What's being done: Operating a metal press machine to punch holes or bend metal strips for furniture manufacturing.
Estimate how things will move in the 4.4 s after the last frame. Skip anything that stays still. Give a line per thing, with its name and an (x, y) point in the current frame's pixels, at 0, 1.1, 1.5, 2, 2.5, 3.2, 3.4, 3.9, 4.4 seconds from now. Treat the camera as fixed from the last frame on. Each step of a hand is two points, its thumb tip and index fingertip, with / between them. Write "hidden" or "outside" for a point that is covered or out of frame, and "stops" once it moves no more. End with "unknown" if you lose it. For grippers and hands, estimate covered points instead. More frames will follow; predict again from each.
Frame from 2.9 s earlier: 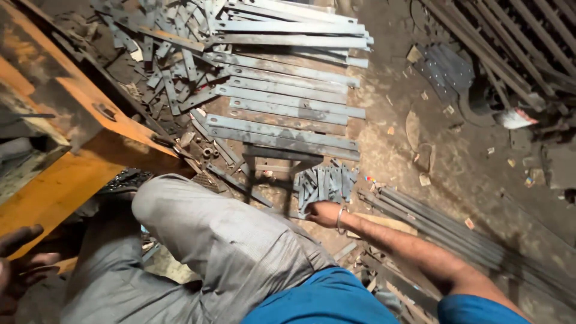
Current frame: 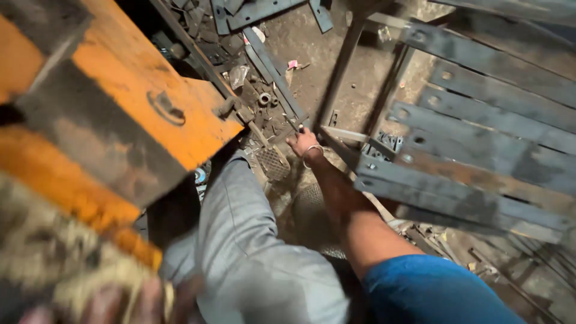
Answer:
long flat steel strip with punched end: (275, 76) hidden outside outside outside hidden hidden outside outside
left hand: (164, 274)/(129, 263) outside unknown

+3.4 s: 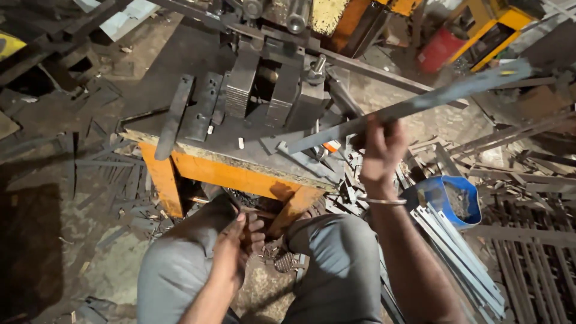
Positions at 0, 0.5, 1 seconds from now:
long flat steel strip with punched end: (407, 107) (350, 135) (369, 198)
left hand: (243, 216)/(255, 217) (258, 212)/(269, 214) (272, 225)/(297, 205)
right hand: (366, 119)/(361, 121) (346, 133)/(343, 131) (391, 191)/(385, 197)

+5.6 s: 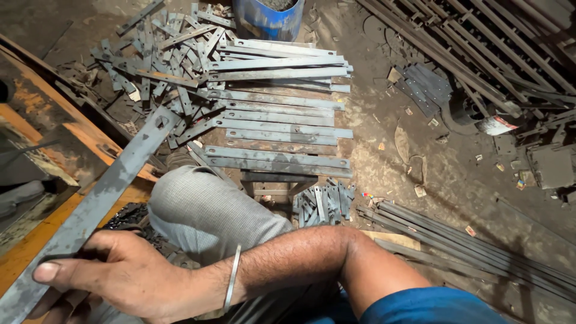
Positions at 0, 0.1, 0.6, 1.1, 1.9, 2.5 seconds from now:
long flat steel strip with punched end: (83, 222) (83, 223) (88, 223) (49, 284) (3, 298) outside
left hand: (66, 308)/(71, 294) (63, 300)/(67, 287) (89, 269)/(105, 261) unknown
right hand: (50, 271)/(46, 279) (50, 273)/(45, 279) (61, 266)/(52, 277) (66, 317)/(59, 299) (71, 272)/(13, 257) outside

